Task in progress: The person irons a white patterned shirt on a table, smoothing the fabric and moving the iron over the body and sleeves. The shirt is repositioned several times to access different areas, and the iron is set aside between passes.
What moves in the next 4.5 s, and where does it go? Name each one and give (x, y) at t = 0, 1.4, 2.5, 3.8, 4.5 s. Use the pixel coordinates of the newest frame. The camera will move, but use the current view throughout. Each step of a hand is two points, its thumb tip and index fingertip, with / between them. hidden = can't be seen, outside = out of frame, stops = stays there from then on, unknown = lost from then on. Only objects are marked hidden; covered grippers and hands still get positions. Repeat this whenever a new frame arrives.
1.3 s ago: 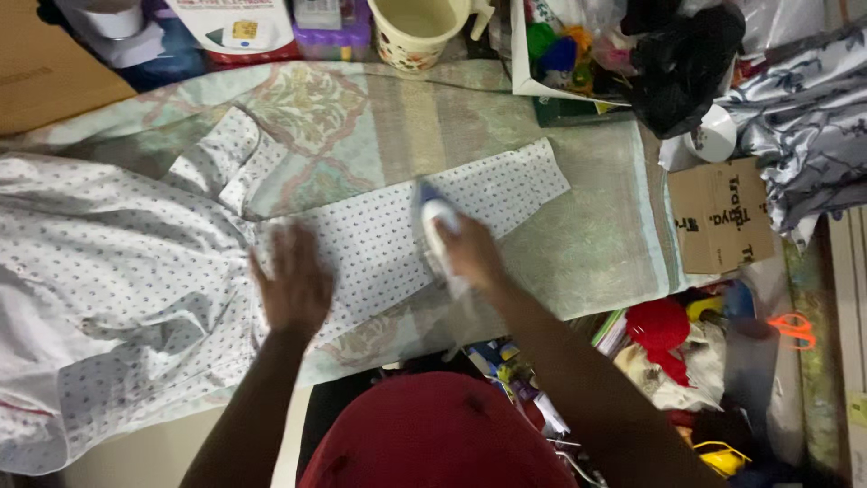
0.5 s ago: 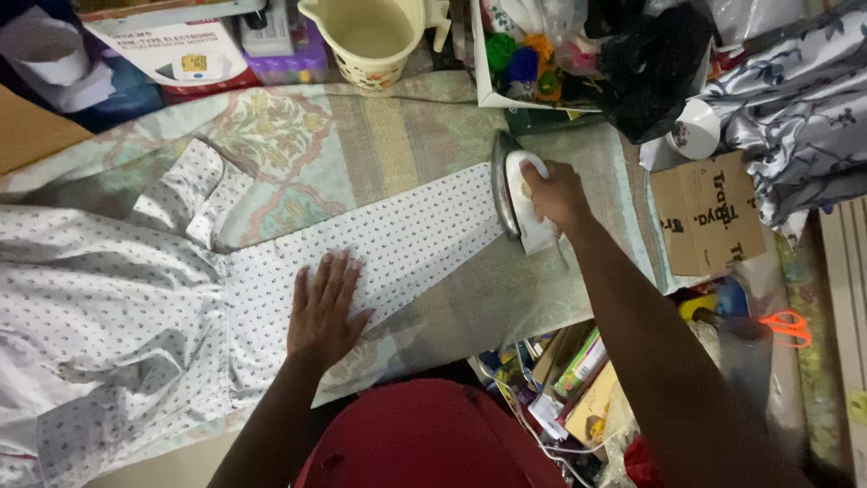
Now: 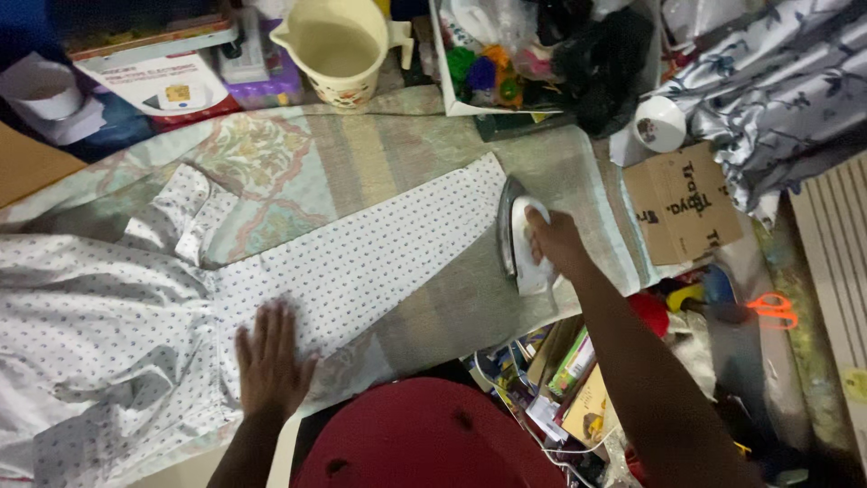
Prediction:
white electric iron: (524, 237) (732, 197) stops
white patterned shirt: (163, 342) (154, 328) (214, 318) (171, 309) (130, 309)
left hand: (319, 351)/(284, 305) (191, 412)/(191, 404) (185, 243)/(183, 233) (119, 219)/(114, 223) (272, 225)/(275, 190)
right hand: (528, 212)/(530, 238) (514, 222)/(500, 196) (534, 215)/(547, 201) (497, 221)/(504, 209) (491, 226)/(507, 207)

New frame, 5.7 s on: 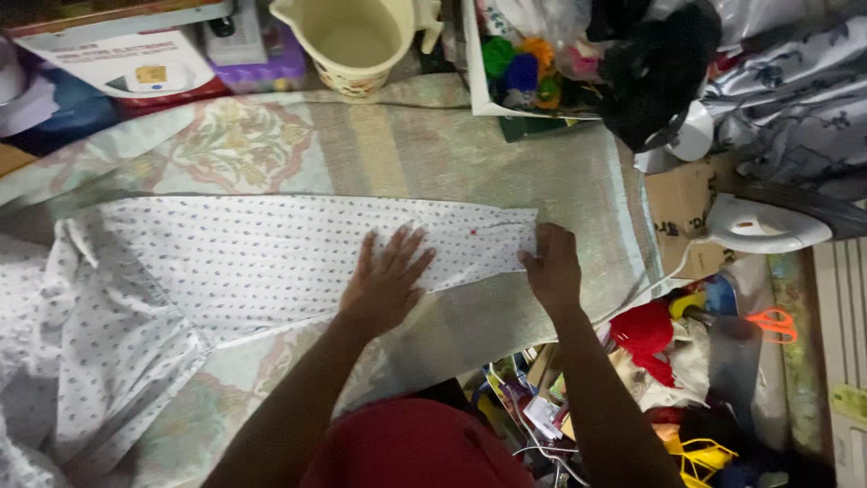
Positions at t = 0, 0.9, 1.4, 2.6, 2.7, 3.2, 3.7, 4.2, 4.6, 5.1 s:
white electric iron: (775, 221) (775, 221) (775, 221) (775, 221) (775, 221) (774, 214) (483, 248) (288, 233) (260, 242) (244, 251)
white patterned shirt: (156, 309) (172, 305) (173, 305) (162, 308) stops
left hand: (424, 292)/(430, 248) (462, 276)/(477, 231) (459, 277)/(470, 236) (334, 261)/(302, 213) (329, 291)/(305, 243) (279, 350)/(237, 309) (256, 366)/(219, 330) (252, 361)/(204, 332) (254, 357)/(207, 336) (255, 358)/(211, 338)
right hand: (523, 253)/(545, 226) (532, 231)/(538, 216) (541, 225)/(549, 216) (530, 249)/(558, 216) (613, 252)/(654, 246) (763, 233)/(808, 230) (480, 277)/(476, 267) (221, 246)/(244, 247) (180, 254)/(206, 259) (146, 256)/(180, 259)

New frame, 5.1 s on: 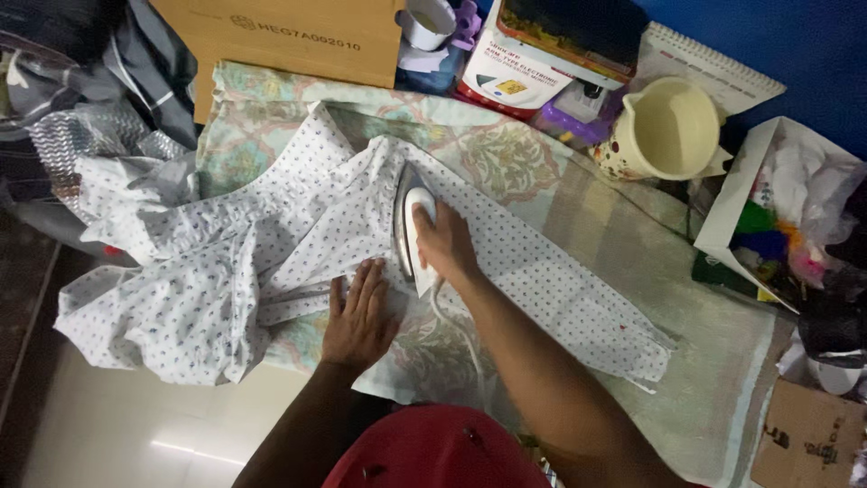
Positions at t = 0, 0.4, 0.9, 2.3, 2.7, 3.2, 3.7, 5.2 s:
white electric iron: (416, 229) (415, 222) (420, 197) (468, 279) (438, 278) (432, 287) (453, 250) (524, 292)
left hand: (396, 318)/(380, 278) (395, 318)/(379, 277) (396, 319)/(380, 281) (398, 317)/(380, 280) (393, 318)/(375, 285) (385, 320)/(367, 280) (386, 319)/(366, 288) (447, 329)/(448, 279)
right hand: (413, 195)/(418, 210) (411, 188)/(416, 204) (417, 181)/(425, 204) (470, 293)/(474, 280) (434, 288)/(442, 275) (433, 301)/(439, 288) (448, 222)/(450, 239) (518, 282)/(531, 288)

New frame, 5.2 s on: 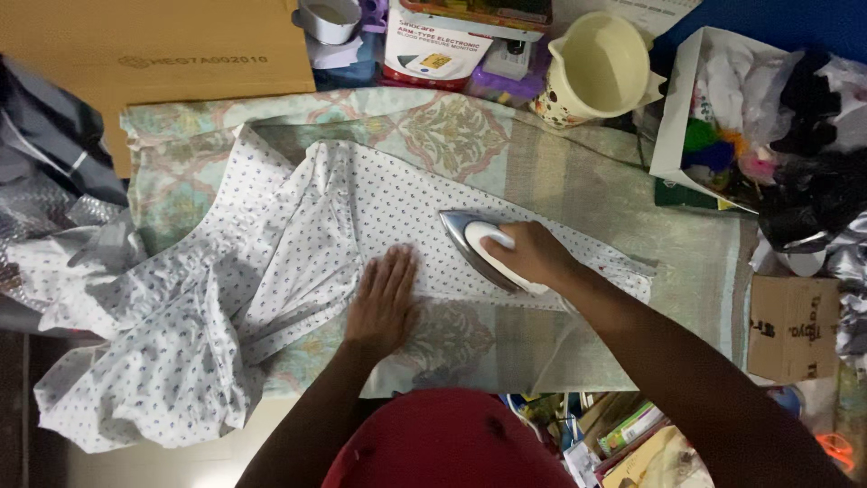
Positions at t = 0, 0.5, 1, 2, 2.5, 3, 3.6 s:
white electric iron: (490, 249) (456, 206) (460, 239) (430, 259) (399, 266) (424, 280) (481, 232)
left hand: (424, 304)/(413, 256) (422, 299)/(407, 252) (389, 315)/(374, 266) (372, 309)/(348, 262) (370, 314)/(339, 268) (365, 319)/(344, 291) (387, 317)/(382, 274)
right hand: (481, 242)/(497, 244) (445, 190)/(468, 203) (455, 227)/(453, 213) (429, 284)/(439, 268) (394, 284)/(405, 268) (424, 300)/(431, 285) (468, 208)/(490, 216)

